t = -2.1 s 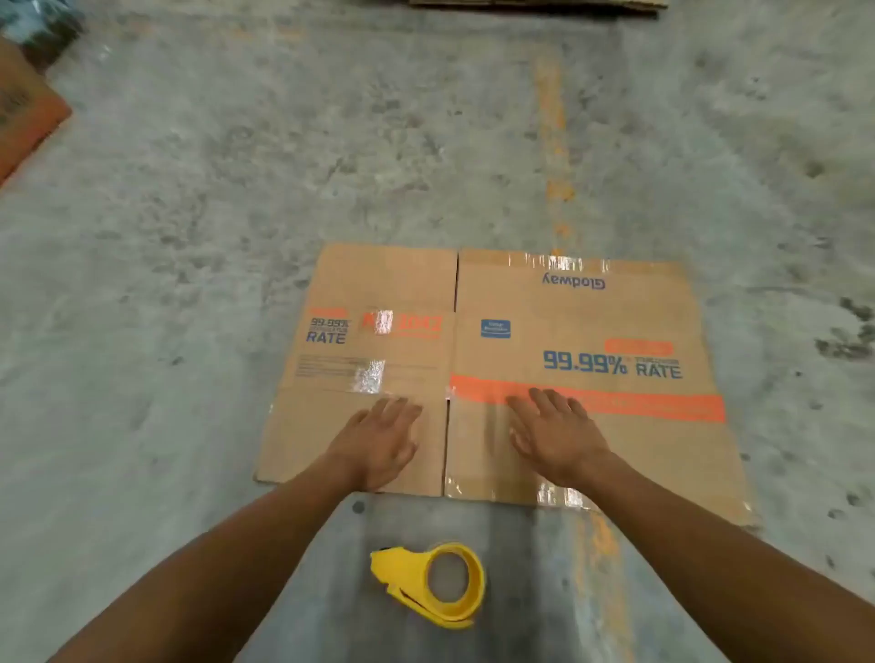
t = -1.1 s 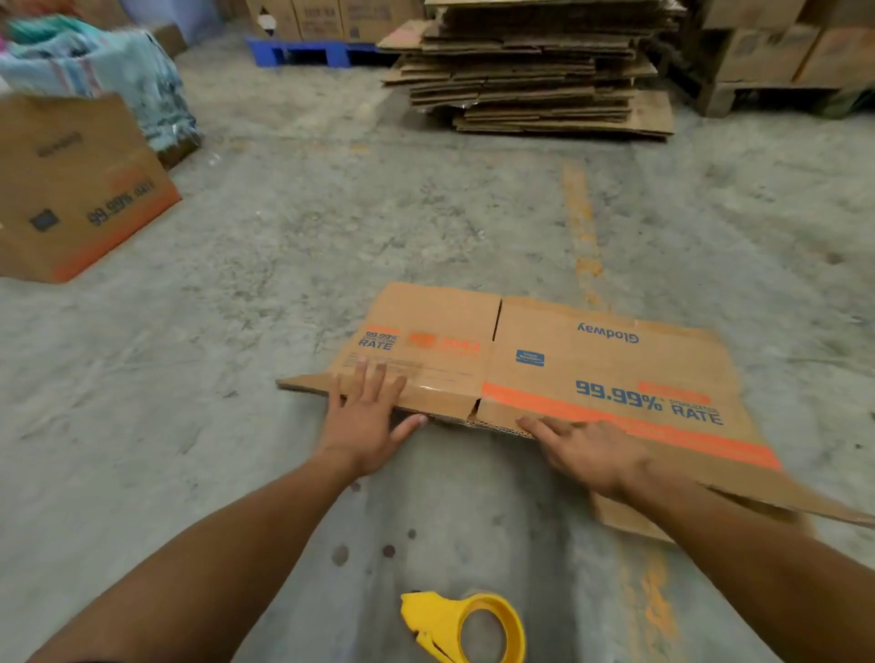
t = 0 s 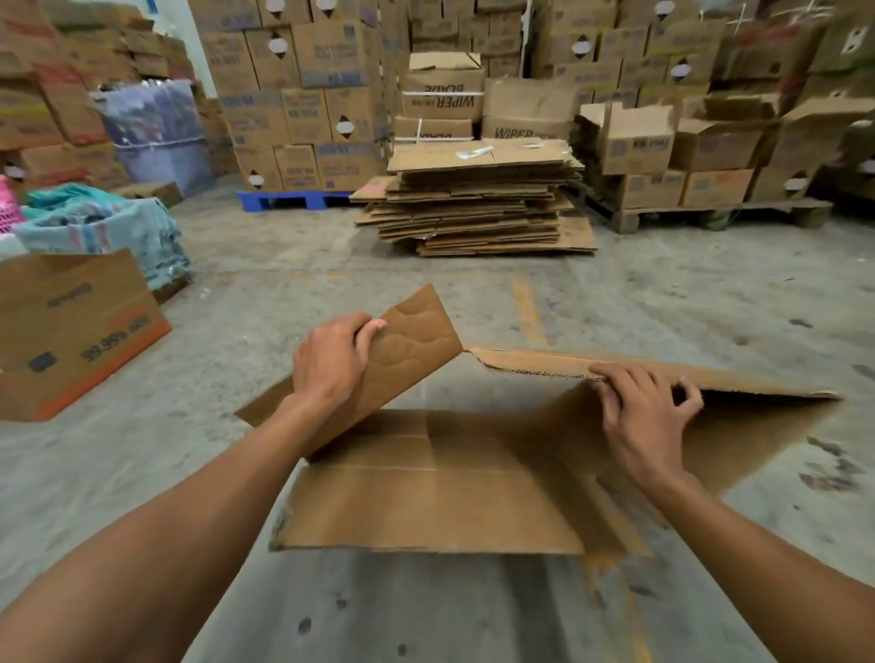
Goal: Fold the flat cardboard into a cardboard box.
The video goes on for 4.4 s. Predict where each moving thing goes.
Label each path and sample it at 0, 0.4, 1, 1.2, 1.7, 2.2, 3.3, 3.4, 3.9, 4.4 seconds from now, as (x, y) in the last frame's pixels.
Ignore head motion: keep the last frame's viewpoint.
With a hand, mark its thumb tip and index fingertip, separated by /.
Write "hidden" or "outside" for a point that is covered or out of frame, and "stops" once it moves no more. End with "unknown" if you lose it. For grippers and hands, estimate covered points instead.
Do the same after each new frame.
brown cardboard box with orange stripe: (520, 444) (505, 436) (472, 357) (449, 380) (436, 412) (456, 404) (457, 417) (457, 419) (464, 410) (456, 420)
left hand: (378, 317)/(379, 324) (372, 301)/(387, 262) (336, 263)/(346, 240) (304, 267)/(316, 256) (317, 318)/(318, 283) (317, 329)/(322, 278) (403, 415)/(373, 386) (401, 416)/(373, 384) (399, 426)/(388, 387) (397, 416)/(388, 379)
right hand: (601, 379)/(593, 371) (608, 363)/(663, 325) (641, 368)/(683, 326) (625, 318)/(645, 286) (596, 336)/(616, 300) (568, 325)/(578, 274) (536, 460)/(550, 451) (537, 450)/(549, 438) (537, 294)/(527, 281) (471, 333)/(496, 329)

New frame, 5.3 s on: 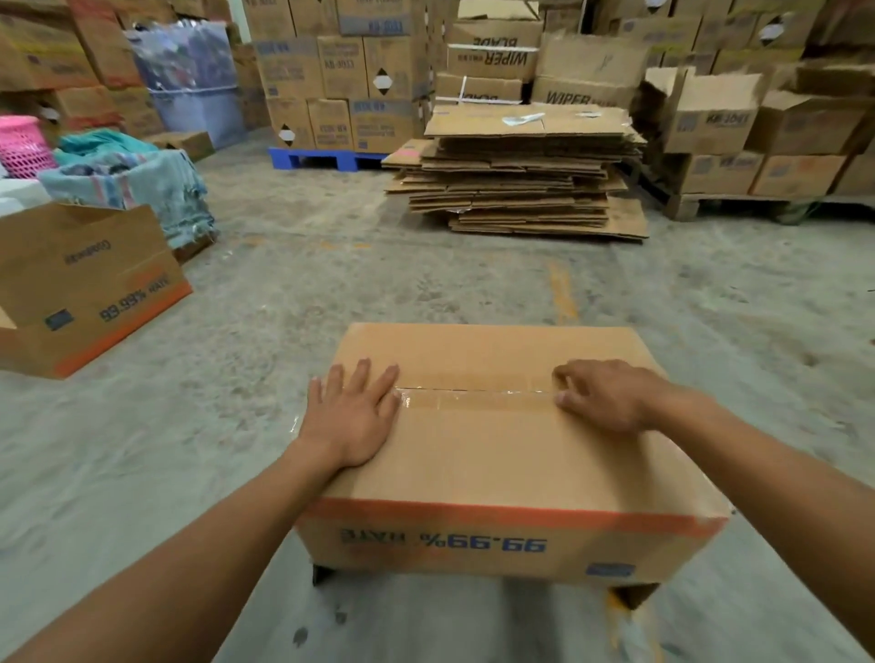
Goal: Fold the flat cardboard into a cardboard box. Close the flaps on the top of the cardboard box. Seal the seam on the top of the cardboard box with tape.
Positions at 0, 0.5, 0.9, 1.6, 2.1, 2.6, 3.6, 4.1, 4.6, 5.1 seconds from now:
brown cardboard box with orange stripe: (495, 435) (500, 454) (525, 495) (503, 500) (548, 546) (478, 555) (495, 559) (528, 579) (546, 586) (549, 585)
left hand: (400, 394)/(396, 365) (358, 406)/(361, 377) (387, 422)/(388, 390) (359, 421)/(360, 392) (423, 513)/(411, 470) (369, 513)/(354, 468) (447, 555)/(430, 488) (487, 568)/(467, 499) (426, 540)/(438, 497) (420, 536)/(434, 498)
right hand: (558, 389)/(557, 375) (620, 421)/(625, 387) (666, 460)/(670, 423) (639, 471)/(647, 434) (652, 483)/(675, 442) (571, 537)/(599, 499) (550, 574)/(550, 515) (580, 588)/(577, 542) outside outside

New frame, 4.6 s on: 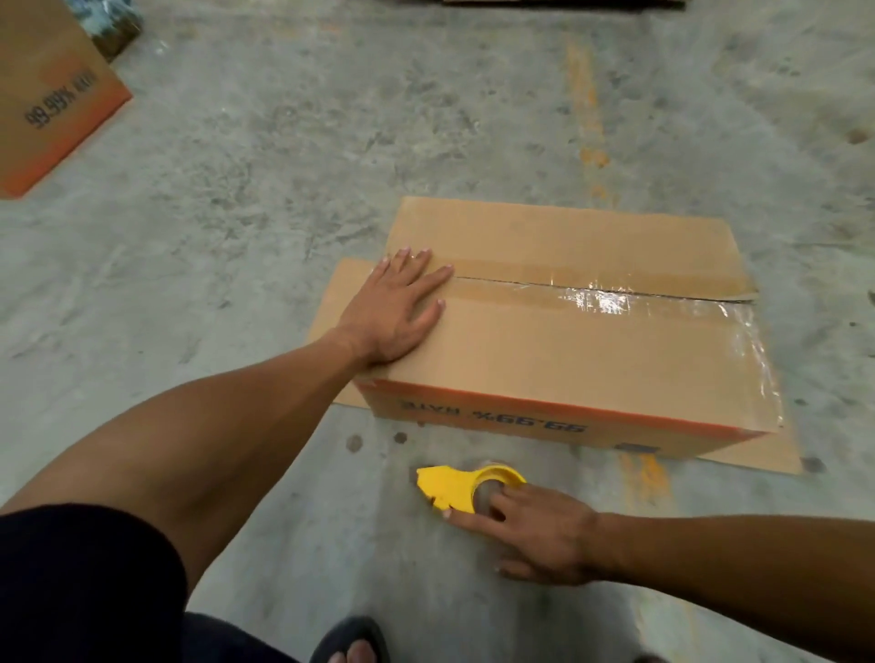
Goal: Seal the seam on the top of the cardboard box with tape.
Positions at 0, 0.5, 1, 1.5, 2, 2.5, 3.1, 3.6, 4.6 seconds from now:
yellow tape dispenser: (465, 489) (466, 468) (515, 218) (564, 247) (624, 224) (648, 203) (663, 200) (616, 236) (531, 267)
left hand: (440, 299)/(449, 263) (434, 296)/(445, 265) (431, 297)/(445, 268) (494, 229)/(505, 268) (533, 214)/(543, 252) (570, 200)/(574, 208) (577, 199)/(578, 195) (507, 237)/(512, 234) (367, 243)/(368, 246)
right hand: (495, 561)/(447, 502) (464, 512)/(429, 444) (502, 194)/(478, 177) (567, 220)/(534, 214) (652, 180)/(607, 180) (678, 144)/(622, 151) (693, 139)/(632, 147) (643, 187)/(588, 187) (519, 248)/(499, 237)

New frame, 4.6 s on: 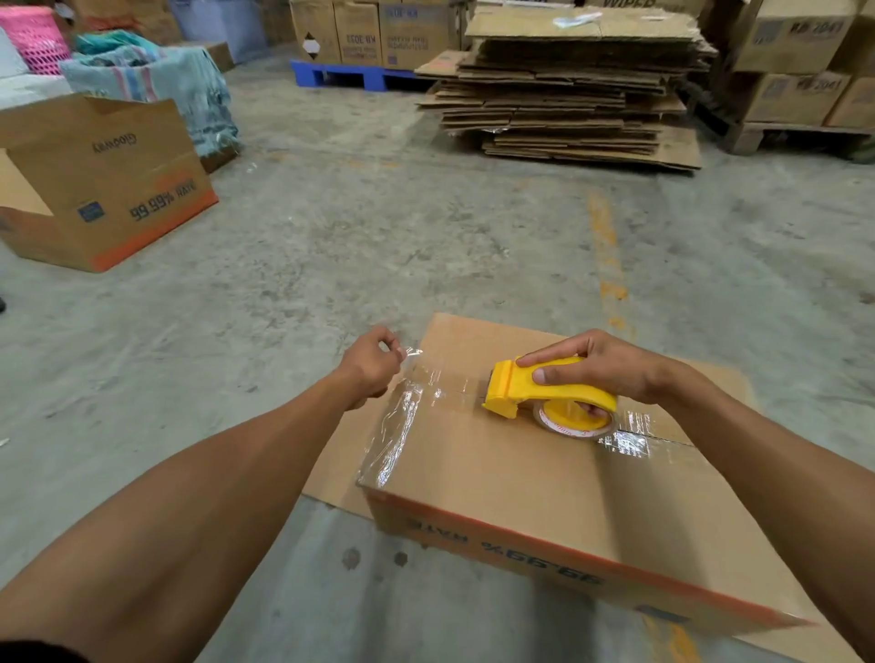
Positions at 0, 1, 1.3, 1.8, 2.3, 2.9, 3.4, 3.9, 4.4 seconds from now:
yellow tape dispenser: (550, 396) (539, 398) (540, 399) (537, 398) (536, 396) (539, 398) (631, 418) stops
left hand: (396, 352)/(397, 356) (389, 364)/(395, 370) (343, 355)/(342, 350) (443, 405)/(425, 362) (434, 399)/(420, 357) (471, 411)/(468, 365) (477, 413)/(473, 366) (562, 452)/(553, 396) (578, 454)/(553, 395)
right hand: (539, 378)/(521, 365) (520, 379)/(506, 366) (518, 380)/(504, 365) (521, 378)/(507, 367) (519, 377)/(506, 367) (525, 388)/(504, 370) (615, 411)/(585, 390) (612, 412)/(587, 394) (600, 411)/(581, 394)

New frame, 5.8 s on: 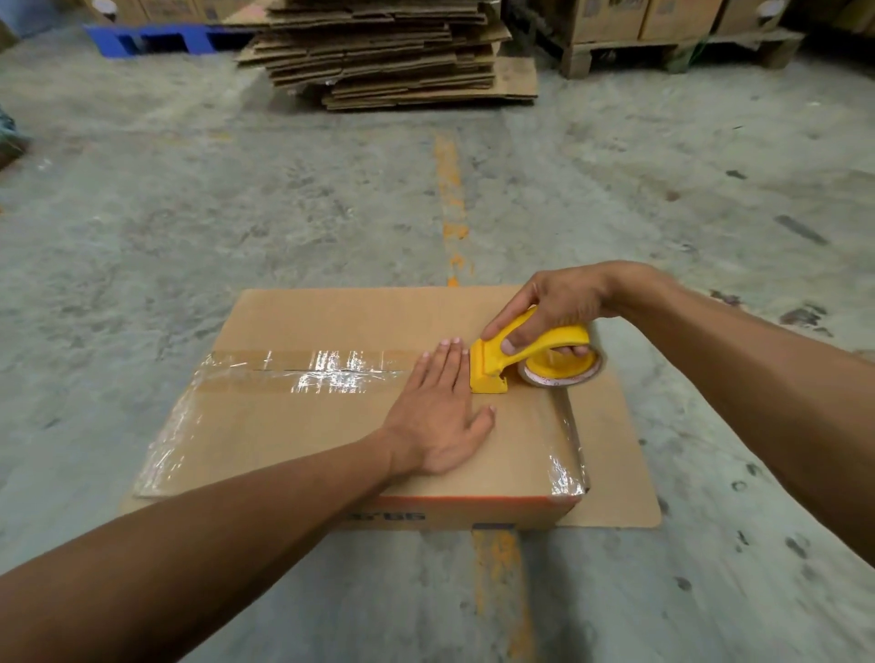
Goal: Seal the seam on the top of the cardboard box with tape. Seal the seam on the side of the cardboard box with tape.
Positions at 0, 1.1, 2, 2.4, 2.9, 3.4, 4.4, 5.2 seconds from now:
brown cardboard box with orange stripe: (383, 403) (378, 400) (375, 395) (373, 397) (379, 394) (377, 389) (411, 398) (411, 398)
yellow tape dispenser: (533, 353) (649, 357) (641, 366) (636, 376) (644, 390) (632, 328) (678, 242) (701, 240)
left hand: (491, 405)/(463, 345) (581, 418)/(541, 350) (585, 417)/(560, 353) (583, 417)/(561, 353) (583, 409)/(582, 363) (586, 389)/(566, 395) (538, 182)/(557, 267) (627, 197)/(613, 256)
right hand: (508, 351)/(485, 339) (638, 352)/(603, 336) (602, 369)/(582, 346) (611, 382)/(599, 356) (611, 375)/(620, 356) (629, 297)/(641, 292) (730, 164)/(644, 179) (731, 171)/(656, 176)

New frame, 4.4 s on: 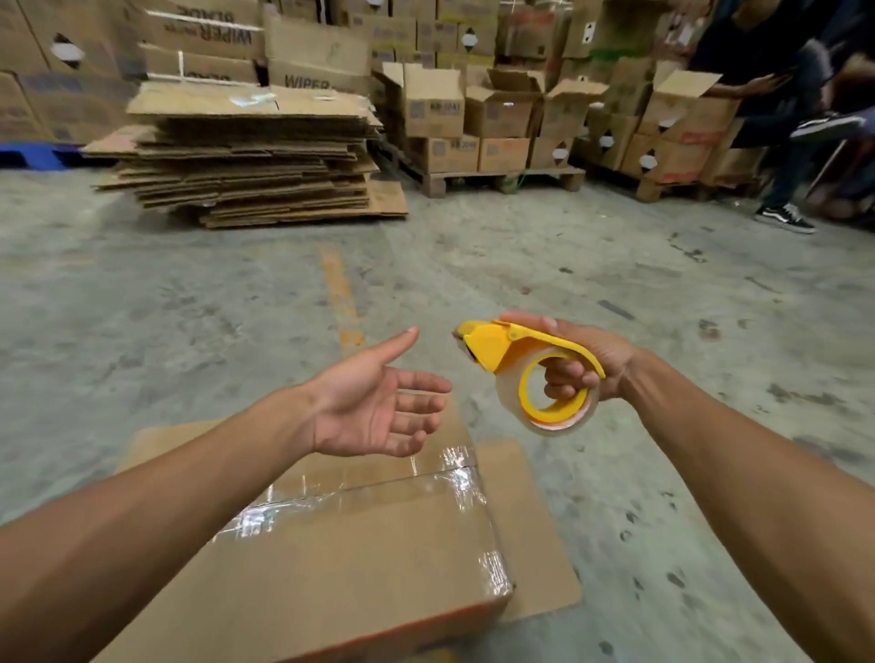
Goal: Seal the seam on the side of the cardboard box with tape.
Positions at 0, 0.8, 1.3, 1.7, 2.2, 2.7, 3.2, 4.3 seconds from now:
yellow tape dispenser: (530, 369) (546, 360) (557, 362) (557, 356) (559, 353) (559, 360) (540, 386) (500, 468)
left hand: (425, 331)/(450, 393) (490, 343)/(489, 386) (472, 343)/(506, 387) (487, 320)/(505, 374) (502, 366)/(507, 372) (500, 367)/(497, 374) (469, 403)/(471, 403) (442, 360)/(438, 364)
right hand: (548, 321)/(499, 321) (552, 315)/(508, 316) (571, 313)/(523, 314) (563, 311)/(516, 312) (564, 309)/(516, 310) (574, 313)/(524, 314) (545, 346)/(504, 343) (489, 437)/(489, 421)

